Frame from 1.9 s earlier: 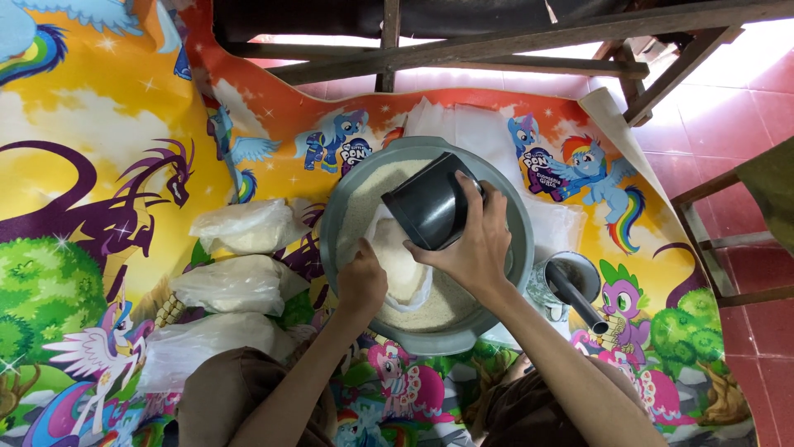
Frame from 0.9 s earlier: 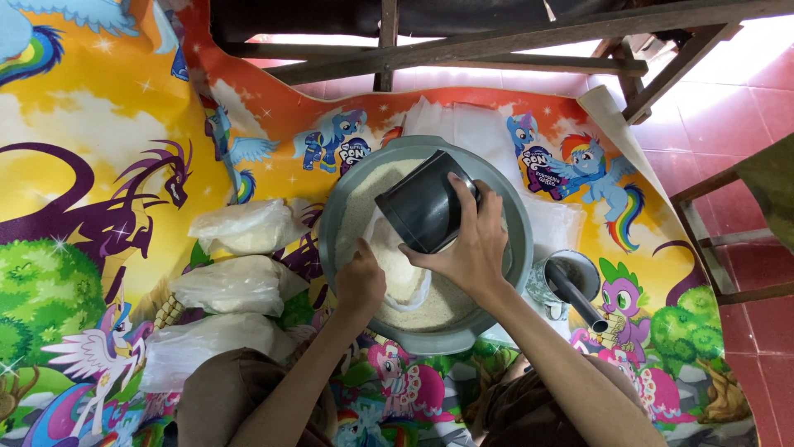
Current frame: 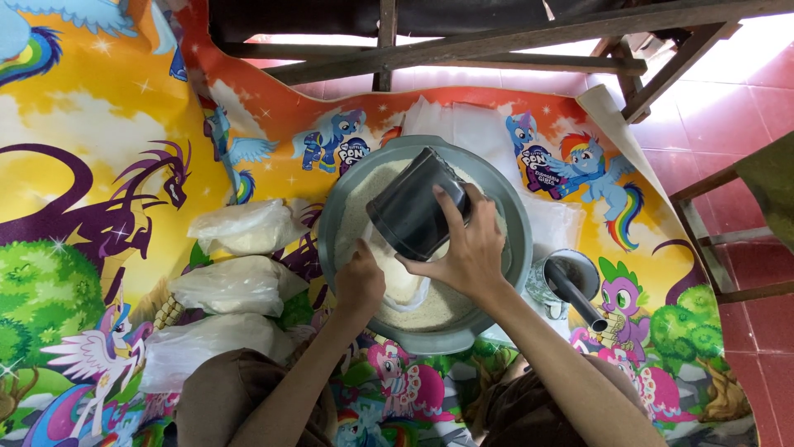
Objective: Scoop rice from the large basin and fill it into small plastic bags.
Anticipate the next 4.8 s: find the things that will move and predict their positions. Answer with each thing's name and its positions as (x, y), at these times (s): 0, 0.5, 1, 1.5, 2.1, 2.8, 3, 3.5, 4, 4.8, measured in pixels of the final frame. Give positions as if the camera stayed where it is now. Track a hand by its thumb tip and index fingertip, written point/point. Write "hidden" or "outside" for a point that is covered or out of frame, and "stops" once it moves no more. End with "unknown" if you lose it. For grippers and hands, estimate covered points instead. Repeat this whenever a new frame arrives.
steel measuring cup: (417, 204) (422, 208) (474, 225) (481, 240) (466, 241) (480, 243) stops
clear plastic bag of rice: (398, 271) (398, 273) (401, 257) stops
left hand: (373, 265)/(358, 240) (372, 264)/(358, 240) (375, 266)/(360, 242) (373, 266)/(360, 241) (377, 265)/(351, 234) (365, 255)/(345, 243) (371, 258)/(365, 257) (360, 244)/(352, 238) (372, 242)/(362, 234) (347, 243)/(343, 237)
right hand: (400, 258)/(437, 187) (409, 258)/(435, 205) (478, 203)/(516, 221) (509, 223)/(504, 252) (481, 240)/(513, 241) (417, 252)/(422, 252) (415, 256)/(417, 253) (454, 247)/(459, 246) (440, 255)/(440, 253) (446, 252)/(452, 244)

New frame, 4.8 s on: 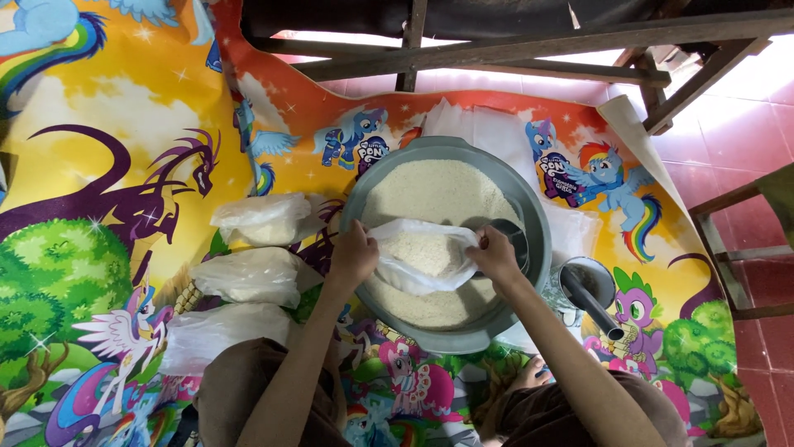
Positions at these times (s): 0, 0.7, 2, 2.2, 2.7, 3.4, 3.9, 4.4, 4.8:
clear plastic bag of rice: (421, 255) (423, 251) (422, 251) (423, 248) (421, 247) (434, 247) (437, 250) (435, 260) (432, 261)
left hand: (369, 239)/(364, 233) (389, 232)/(379, 236) (386, 218)/(375, 226) (381, 217)/(368, 221) (360, 209)/(354, 216) (380, 207)/(368, 217) (358, 217)/(361, 212) (342, 229)/(350, 201) (342, 228)/(349, 195)
right hand: (466, 253)/(472, 246) (462, 251)/(473, 246) (461, 256)/(468, 251) (465, 254)/(478, 248) (475, 245)/(480, 246) (504, 244)/(516, 233) (525, 235)/(522, 213) (525, 253)/(520, 217) (530, 258)/(523, 221)

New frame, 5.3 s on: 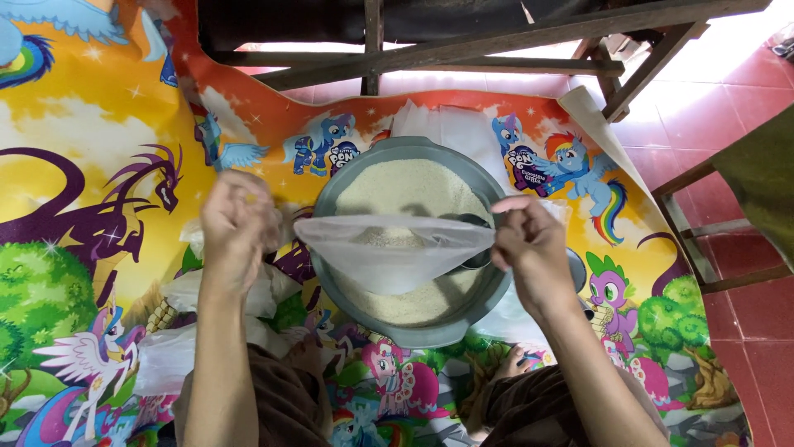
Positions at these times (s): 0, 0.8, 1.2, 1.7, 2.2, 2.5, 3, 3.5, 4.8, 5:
left hand: (274, 207)/(266, 188) (362, 233)/(354, 228) (357, 214)/(344, 241) (344, 231)/(327, 239) (384, 292)/(380, 229) (378, 263)/(382, 251) (359, 252)/(355, 242) (349, 247)/(335, 243) (410, 270)/(399, 261) (413, 261)/(405, 252)
right hand: (497, 234)/(492, 207) (416, 252)/(433, 235) (435, 230)/(439, 259) (439, 237)/(448, 251) (389, 280)/(396, 230) (416, 281)/(403, 242) (430, 257)/(423, 251) (426, 255)/(437, 245) (423, 253)/(425, 255) (448, 255)/(447, 246)

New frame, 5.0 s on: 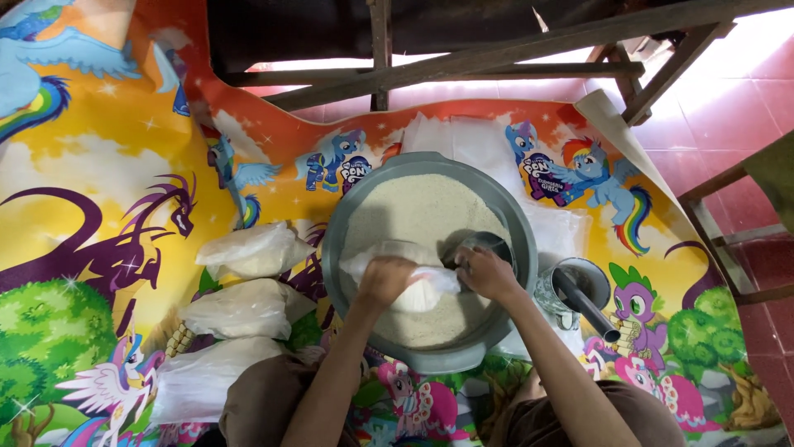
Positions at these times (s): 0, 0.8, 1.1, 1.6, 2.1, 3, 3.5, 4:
clear plastic bag of rice: (403, 276) (409, 222) (401, 222) (340, 216) (242, 165) (236, 160) (245, 181) (260, 199)
left hand: (424, 276)/(417, 267) (386, 193)/(393, 232) (357, 193)/(365, 199) (310, 192)/(329, 195) (220, 180)/(246, 197) (238, 185)/(257, 181) (262, 204)/(268, 204) (270, 223)/(278, 234)
right hand: (460, 271)/(459, 261) (452, 250)/(451, 250) (445, 236)/(422, 266) (425, 260)/(414, 284) (380, 258)/(380, 261) (301, 257)/(309, 249) (308, 256)/(308, 261) (297, 251)/(305, 260)

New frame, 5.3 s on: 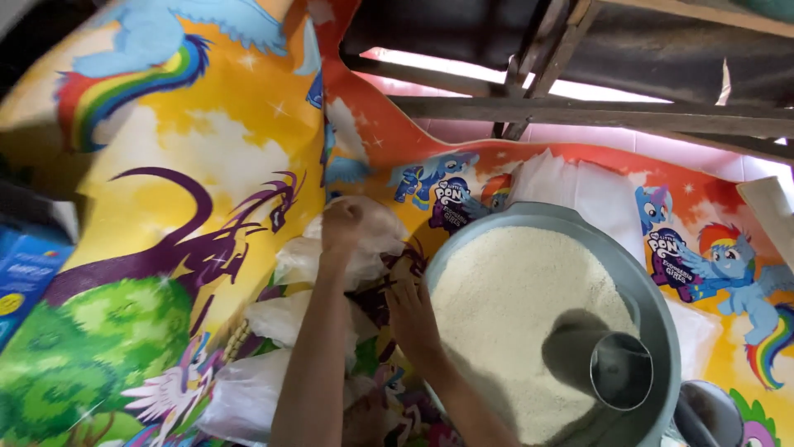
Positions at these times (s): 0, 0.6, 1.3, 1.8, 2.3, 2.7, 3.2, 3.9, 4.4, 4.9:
steel measuring cup: (614, 366) (614, 366) (614, 366) (584, 353) (476, 376) (459, 373) (477, 382) (578, 370) (453, 337) (519, 372)
left hand: (353, 205)/(355, 212) (475, 326)/(463, 325) (501, 373)/(492, 380) (518, 353)/(516, 348) (485, 330)/(477, 330) (441, 344)/(431, 342) (462, 380)/(455, 366) (546, 368)/(540, 343) (427, 333)/(420, 316) (500, 363)/(493, 363)
right hand: (391, 301)/(390, 291) (570, 396)/(575, 368) (592, 423)/(594, 383) (572, 391)/(581, 378) (455, 410)/(454, 389) (485, 422)/(484, 423) (514, 427)/(515, 426) (606, 409)/(600, 400) (600, 431)/(594, 404) (658, 431)/(657, 417)

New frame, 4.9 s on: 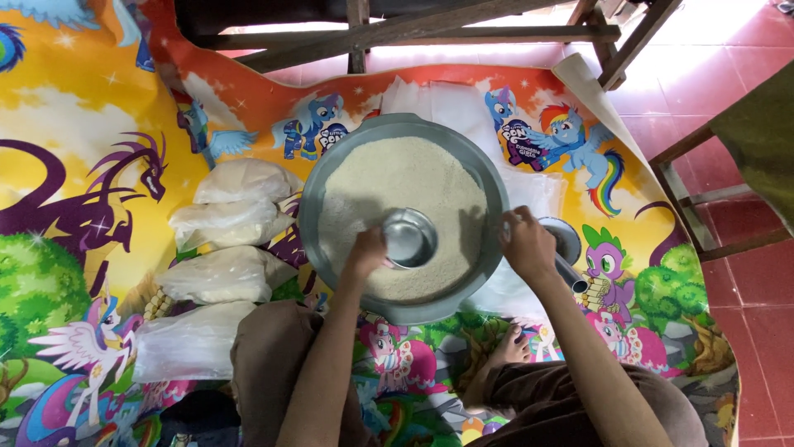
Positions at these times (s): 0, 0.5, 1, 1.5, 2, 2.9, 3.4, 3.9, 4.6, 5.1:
steel measuring cup: (406, 238) (417, 240) (420, 240) (420, 241) (418, 240) (359, 181) (350, 230) (370, 237) (368, 227) (370, 223)
dark gray pipe: (568, 273) (550, 259) (570, 210) (511, 252) (497, 282) stops
green marbled enamel mug: (558, 243) (558, 243) (558, 243) (558, 243) (545, 240) (606, 152) (445, 181) (428, 212) (450, 199) (438, 179)
left hand: (386, 234)/(386, 241) (394, 238)/(390, 239) (397, 240)/(388, 228) (395, 238)/(386, 227) (395, 240)/(384, 228) (342, 192)/(327, 177) (337, 245)/(324, 232) (349, 242)/(343, 237) (349, 227)/(342, 226) (349, 221)/(337, 225)
right hand: (500, 234)/(500, 226) (546, 278)/(562, 272) (564, 217)/(576, 212) (509, 265)/(521, 272) (549, 261)/(542, 281) (583, 160)/(572, 187) (459, 213)/(459, 214) (426, 247)/(436, 251) (448, 218)/(481, 222) (447, 198)/(470, 208)

